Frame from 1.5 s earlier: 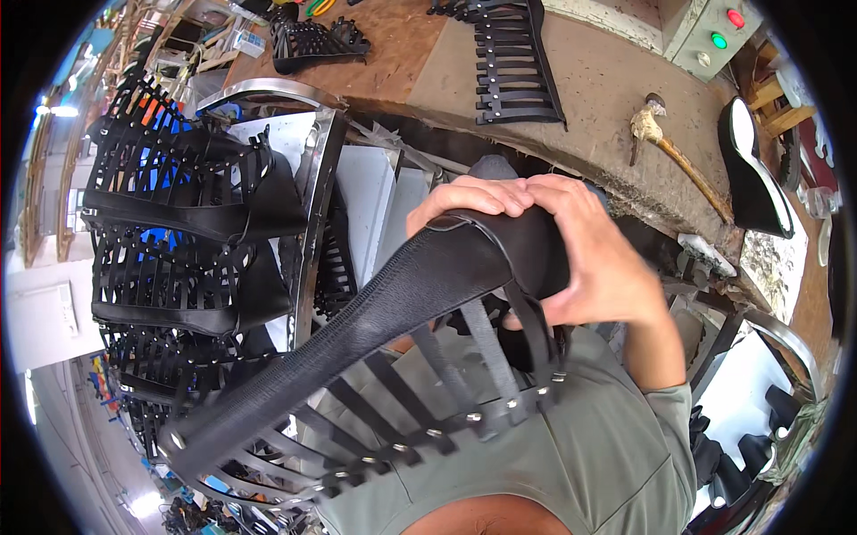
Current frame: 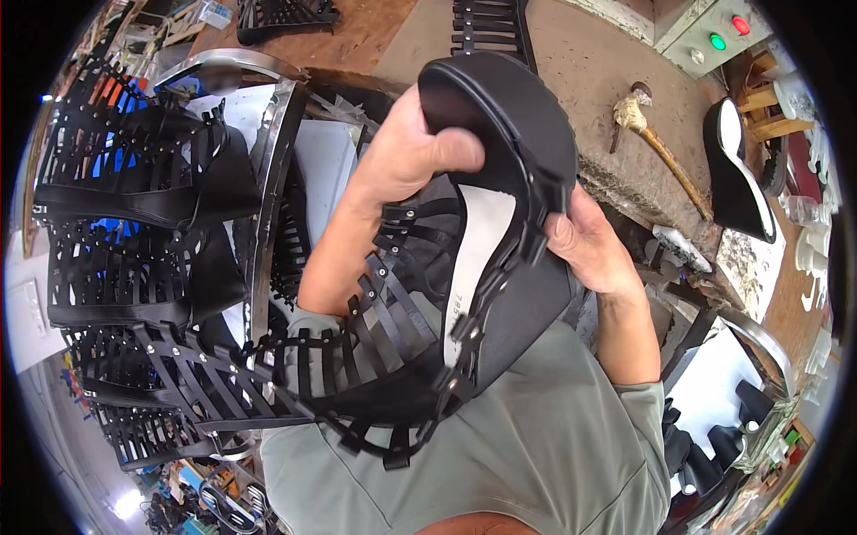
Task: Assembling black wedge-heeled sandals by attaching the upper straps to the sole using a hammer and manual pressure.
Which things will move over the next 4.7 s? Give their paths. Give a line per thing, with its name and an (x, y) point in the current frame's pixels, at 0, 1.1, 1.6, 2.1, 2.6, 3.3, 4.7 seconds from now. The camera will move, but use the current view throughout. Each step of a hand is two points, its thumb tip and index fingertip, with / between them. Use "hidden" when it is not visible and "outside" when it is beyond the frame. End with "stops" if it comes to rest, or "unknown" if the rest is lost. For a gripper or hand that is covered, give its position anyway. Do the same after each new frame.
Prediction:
black wedge gladiator sandal: (449, 301) (508, 301) (527, 325) (528, 289) (530, 291) (492, 239) (512, 283)
black wedge sole with white top: (737, 174) (737, 174) (737, 174) (737, 174) (737, 174) (619, 25) outside
wooden-handled hammer: (653, 142) (653, 142) (653, 142) (653, 142) (653, 142) (653, 142) (644, 161)
left hand: (475, 133)/(492, 79) (451, 105)/(492, 120) (515, 293)/(504, 186) (498, 258)/(487, 169) (456, 143)/(483, 127) (379, 165)/(414, 158) (372, 212)/(419, 181)
right hand: (544, 222)/(515, 155) (543, 168)/(558, 110) (554, 241)/(546, 140) (546, 220)/(556, 137) (541, 112)/(529, 92) (659, 74)/(675, 60) (624, 120)/(621, 98)

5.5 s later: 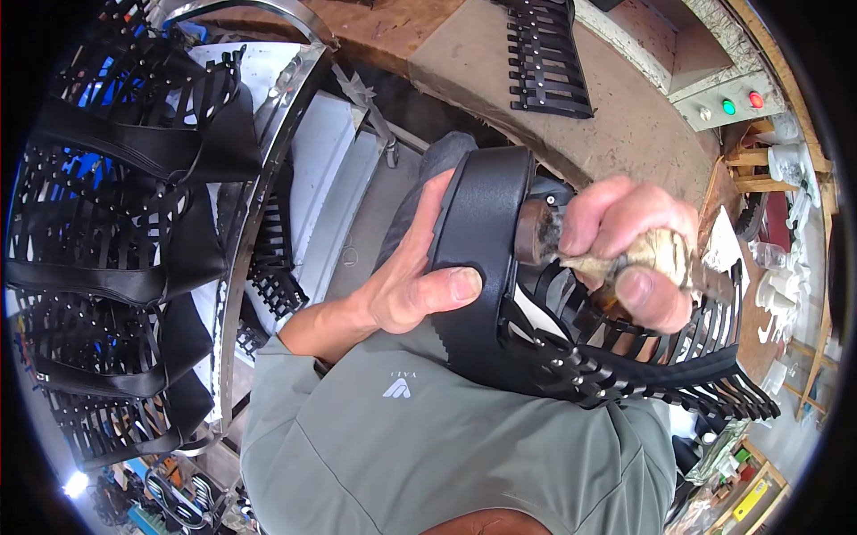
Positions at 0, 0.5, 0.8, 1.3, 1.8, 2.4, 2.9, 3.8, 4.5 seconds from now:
black wedge gladiator sandal: (529, 308) (500, 278) (517, 277) (520, 272) (549, 283) (543, 293) (527, 287) (509, 279) (545, 305)
wooden-handled hammer: (623, 257) (592, 275) (592, 264) (622, 282) (627, 243) (657, 275) (641, 295) (628, 379) (593, 316)
left hand: (473, 285)/(490, 184) (476, 258)/(483, 167) (484, 234)/(490, 165) (522, 151)/(537, 183) (517, 239)/(522, 171) (579, 202)/(563, 137) (545, 171)/(535, 143) (489, 170)/(497, 158) (560, 193)/(552, 154)
right hand: (627, 296)/(607, 253) (602, 313)/(597, 265) (606, 302)/(595, 267) (599, 310)/(602, 270) (621, 262)/(640, 216) (649, 312)/(612, 273) (618, 324)/(597, 308) (592, 389)/(580, 362) (643, 334)/(609, 310)

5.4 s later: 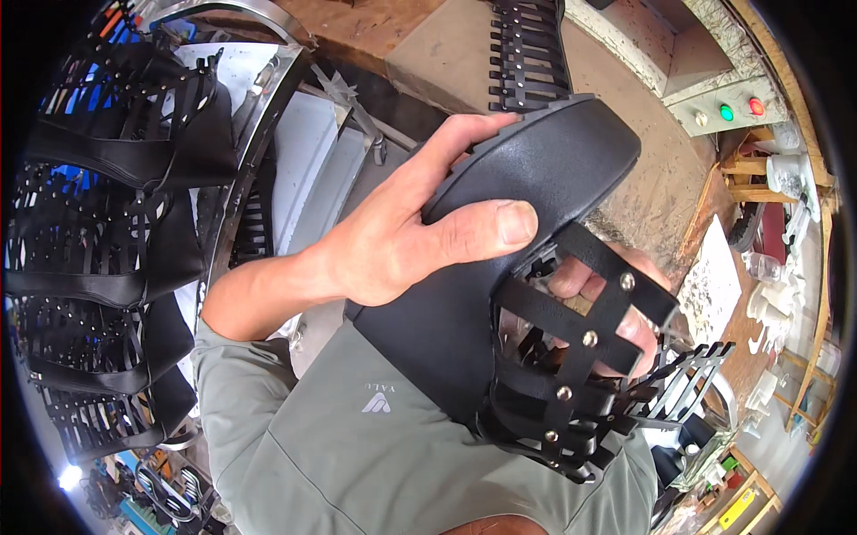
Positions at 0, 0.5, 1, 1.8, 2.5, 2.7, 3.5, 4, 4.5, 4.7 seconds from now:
black wedge gladiator sandal: (509, 308) (500, 299) (539, 308) (559, 355) (522, 269) (518, 264) (551, 340) (516, 237) (502, 252) (496, 245)
wooden-handled hammer: (589, 301) hidden hidden hidden hidden hidden hidden (572, 265) (551, 288) (548, 279)
left hand: (528, 223)/(520, 139) (418, 301)/(416, 252) (445, 303)/(467, 228) (465, 368)/(485, 292) (428, 300)/(425, 222) (436, 297)/(433, 221) (453, 366)/(473, 300) (525, 252)/(508, 184) (518, 211)/(479, 195) (508, 195)/(465, 196)
right hand: (621, 332)/(574, 285) (518, 222)/(506, 217) (526, 257)/(509, 240) (457, 253)/(447, 239) (521, 236)/(520, 222) (509, 286)/(506, 250) (563, 236)/(524, 212) (619, 246)/(557, 208) (560, 294)/(542, 275) (563, 287)/(540, 262)

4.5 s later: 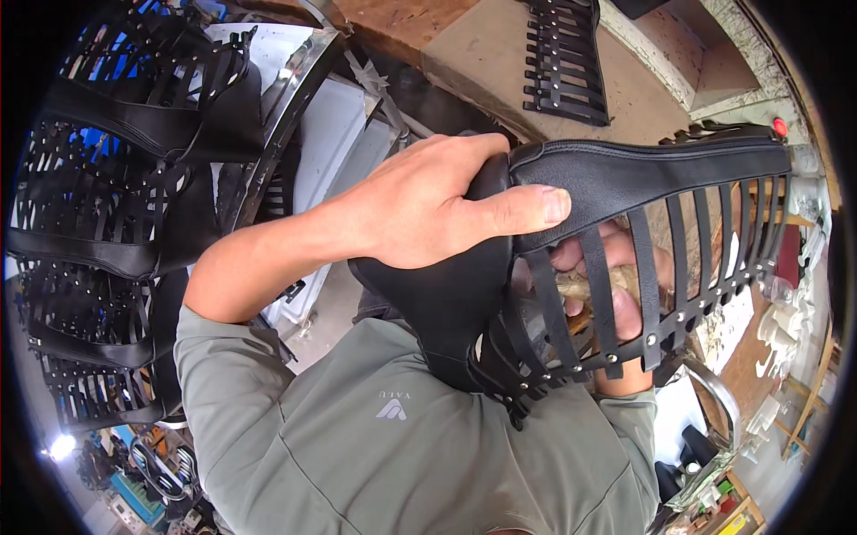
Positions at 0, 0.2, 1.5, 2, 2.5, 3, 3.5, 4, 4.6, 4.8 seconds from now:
black wedge gladiator sandal: (542, 247) (534, 240) (521, 276) (553, 280) (551, 266) (543, 215) (521, 248) (551, 257) (567, 257) (575, 259)
wooden-handled hammer: (589, 288) (588, 279) (628, 341) (607, 300) (651, 356) (597, 294) (606, 360) (599, 391) (576, 413) (582, 422)
left hand: (567, 205)/(519, 189) (554, 189)/(503, 190) (549, 186)/(527, 173) (599, 199)/(577, 162) (611, 158)/(575, 144) (470, 219)/(496, 201) (476, 246)/(473, 195) (508, 262)/(507, 199) (492, 295)/(502, 197) (507, 287)/(516, 197)
right hand: (599, 294)/(580, 275) (602, 287)/(578, 262) (587, 345)/(565, 310) (674, 279)/(606, 214) (620, 394)/(588, 357) (584, 290)/(540, 263) (557, 416)/(545, 377) (562, 405)/(577, 396) (544, 415)/(543, 398) (536, 419)/(542, 413)

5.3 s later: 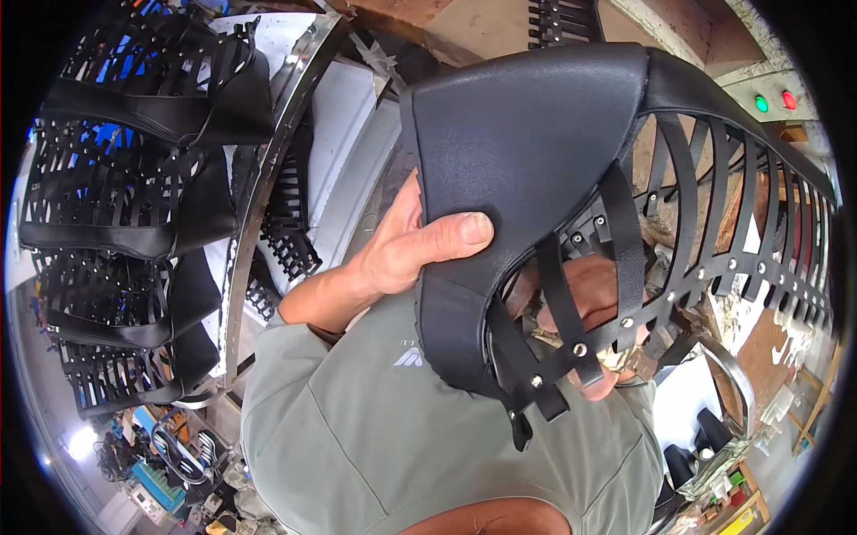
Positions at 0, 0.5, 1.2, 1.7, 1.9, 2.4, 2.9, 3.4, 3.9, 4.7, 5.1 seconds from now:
black wedge gladiator sandal: (569, 207) (551, 165) (487, 51) (455, 104) (400, 143) (356, 289) (459, 182) (548, 129) hidden hidden hidden
wooden-handled hammer: (609, 350) (622, 256) (679, 172) stops
left hand: (491, 226)/(505, 154) (491, 172)/(500, 135) (402, 61)/(458, 50) (345, 188)/(448, 88) (424, 263)/(423, 154) (296, 332)/(344, 233) (442, 272)/(456, 186) (291, 294)/(370, 157) unknown
right hand: (567, 341)/(545, 318) (556, 283)/(548, 241) (597, 214)/(635, 135) (642, 275)/(681, 184) (640, 194)/(647, 104) (594, 328)/(659, 195) (533, 270)/(610, 223) (608, 218)/(660, 190) unknown

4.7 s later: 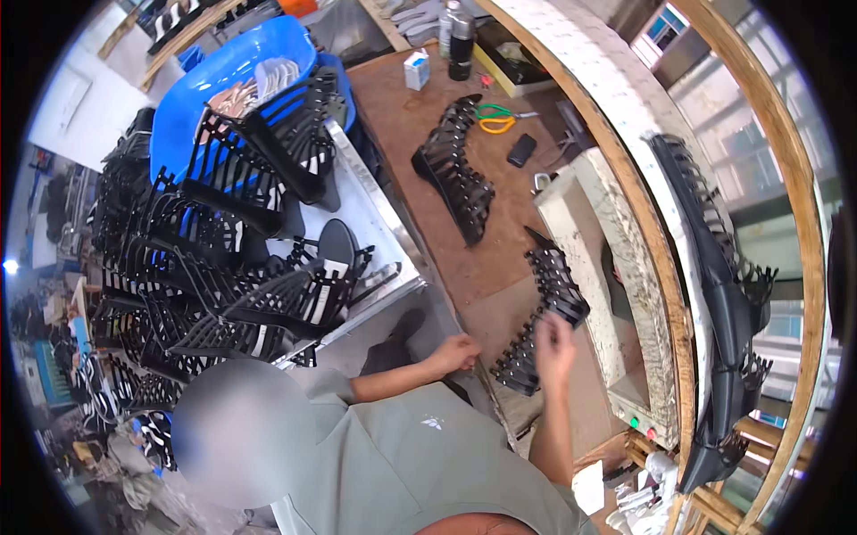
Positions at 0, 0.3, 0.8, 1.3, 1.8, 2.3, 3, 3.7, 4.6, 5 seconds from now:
black wedge sole with white top: (613, 281) (613, 281) (613, 281) (613, 281) (613, 281) (613, 281) (613, 281) (619, 286) (508, 428) (508, 428)
black studded strappy upper: (549, 301) (549, 301) (549, 301) (544, 318) (451, 325) (429, 398) (427, 427) (446, 398) (457, 416) (511, 433)
black studded strappy upper: (455, 167) (454, 168) (475, 265) (589, 418) (567, 328) (536, 322) (526, 324) stops
left hand: (484, 349)/(483, 349) (453, 317)/(457, 316) (490, 288)/(483, 271) (539, 226)/(518, 225) (395, 284)/(394, 253) (411, 402)/(425, 381) (427, 429)/(445, 423) (443, 391)/(458, 382) (455, 424)/(470, 407) (464, 486)/(500, 478)
right hand: (560, 329)/(568, 318) (463, 210)/(478, 193) (493, 295)/(538, 266) (614, 428)/(609, 411) (586, 321)/(574, 312) (528, 342)/(546, 340) (496, 388)/(505, 378) (637, 307)/(651, 304) (509, 449)/(546, 455) (508, 475)/(526, 478)

